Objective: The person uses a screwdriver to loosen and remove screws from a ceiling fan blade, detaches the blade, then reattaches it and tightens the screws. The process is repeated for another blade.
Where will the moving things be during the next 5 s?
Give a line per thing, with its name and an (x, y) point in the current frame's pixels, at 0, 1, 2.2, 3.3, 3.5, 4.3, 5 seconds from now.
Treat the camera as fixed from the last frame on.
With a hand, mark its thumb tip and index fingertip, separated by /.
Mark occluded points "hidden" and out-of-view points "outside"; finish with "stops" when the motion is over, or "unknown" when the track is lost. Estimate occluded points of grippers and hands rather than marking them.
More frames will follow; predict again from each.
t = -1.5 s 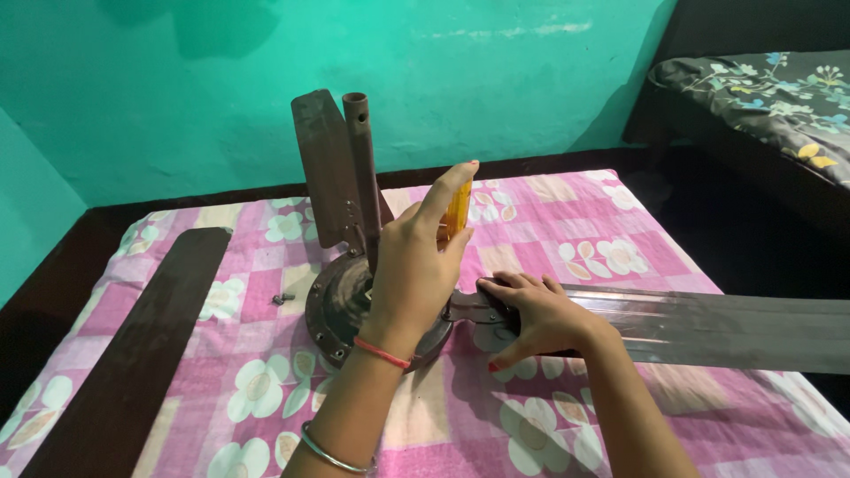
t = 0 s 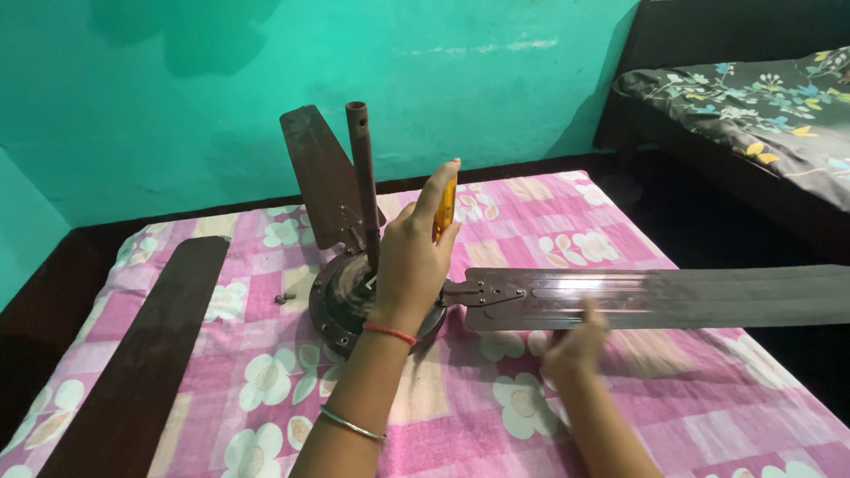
yellow-handled screwdriver: (444, 212) (443, 198) (438, 190) (448, 192) (448, 185) (450, 193) (443, 195)
brown ceiling fan blade: (651, 297) (627, 266) (621, 259) stops
left hand: (461, 222)/(450, 160) (454, 212)/(446, 148) (445, 208)/(434, 143) (462, 204)/(448, 150) (457, 202)/(445, 145) (466, 209)/(450, 151) (458, 204)/(439, 150)
right hand: (585, 300)/(573, 298) (502, 294)/(498, 293) (500, 289)/(499, 298) (499, 292)/(500, 295) (502, 291)/(503, 296) (500, 302)/(499, 290) (500, 292)/(505, 296)

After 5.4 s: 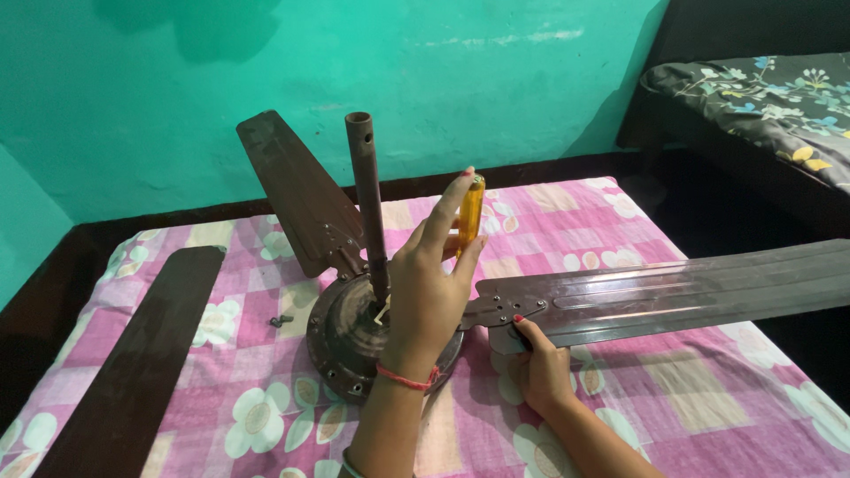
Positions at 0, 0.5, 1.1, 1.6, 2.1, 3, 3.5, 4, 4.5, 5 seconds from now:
left hand: (487, 238)/(465, 174) (483, 237)/(458, 173) (487, 236)/(462, 175) (491, 242)/(485, 173) (488, 241)/(470, 176) (491, 244)/(467, 179) (494, 240)/(477, 175) stops
right hand: (521, 321)/(525, 323) (522, 321)/(526, 327) (523, 321)/(525, 325) (535, 323)/(525, 328) (528, 338)/(525, 328) (532, 320)/(532, 323) stops

